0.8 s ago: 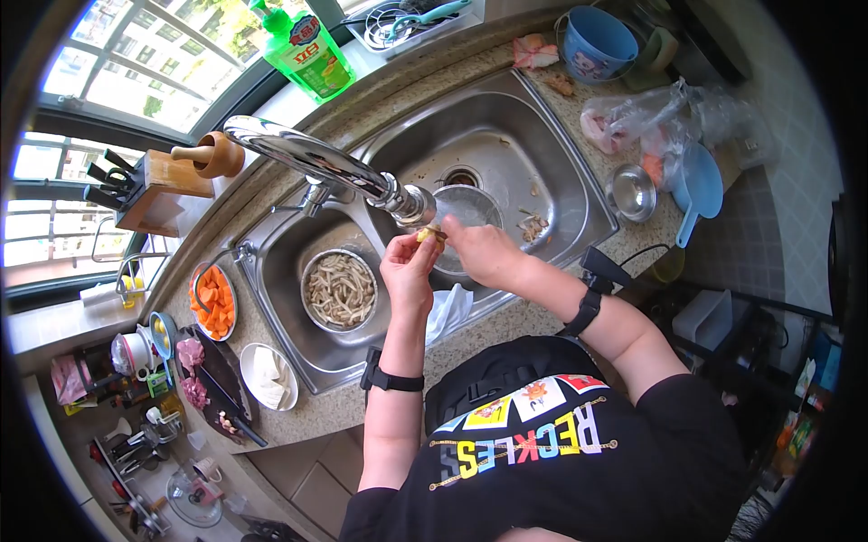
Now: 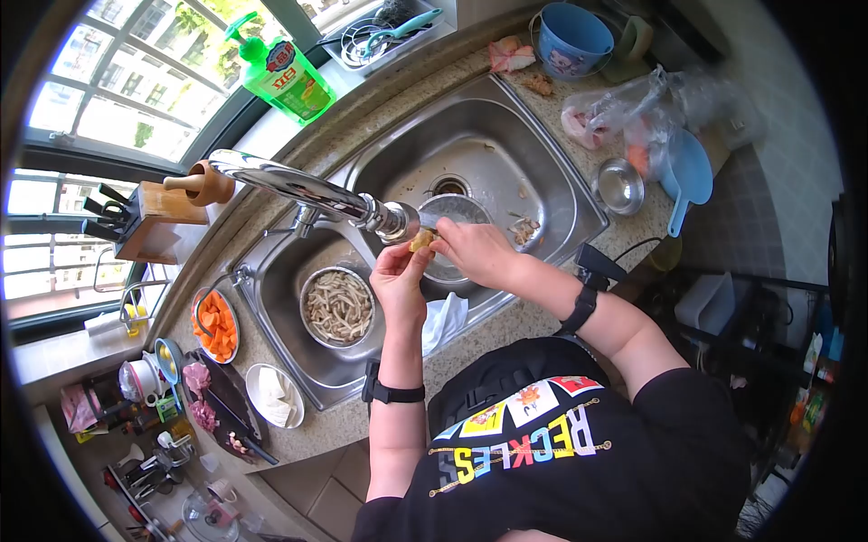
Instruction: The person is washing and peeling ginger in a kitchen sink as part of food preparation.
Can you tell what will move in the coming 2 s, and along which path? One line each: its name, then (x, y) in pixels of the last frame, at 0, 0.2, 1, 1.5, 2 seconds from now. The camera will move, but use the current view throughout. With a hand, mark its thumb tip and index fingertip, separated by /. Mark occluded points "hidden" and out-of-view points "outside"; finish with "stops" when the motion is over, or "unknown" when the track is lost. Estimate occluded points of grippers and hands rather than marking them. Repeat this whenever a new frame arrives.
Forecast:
small ginger piece: (422, 240) (422, 246) (427, 257) (426, 256) (424, 244)
right hand: (437, 239)/(447, 231) (436, 247)/(449, 236) (436, 270)/(454, 247) (432, 262)/(450, 242) (432, 253)/(449, 234)

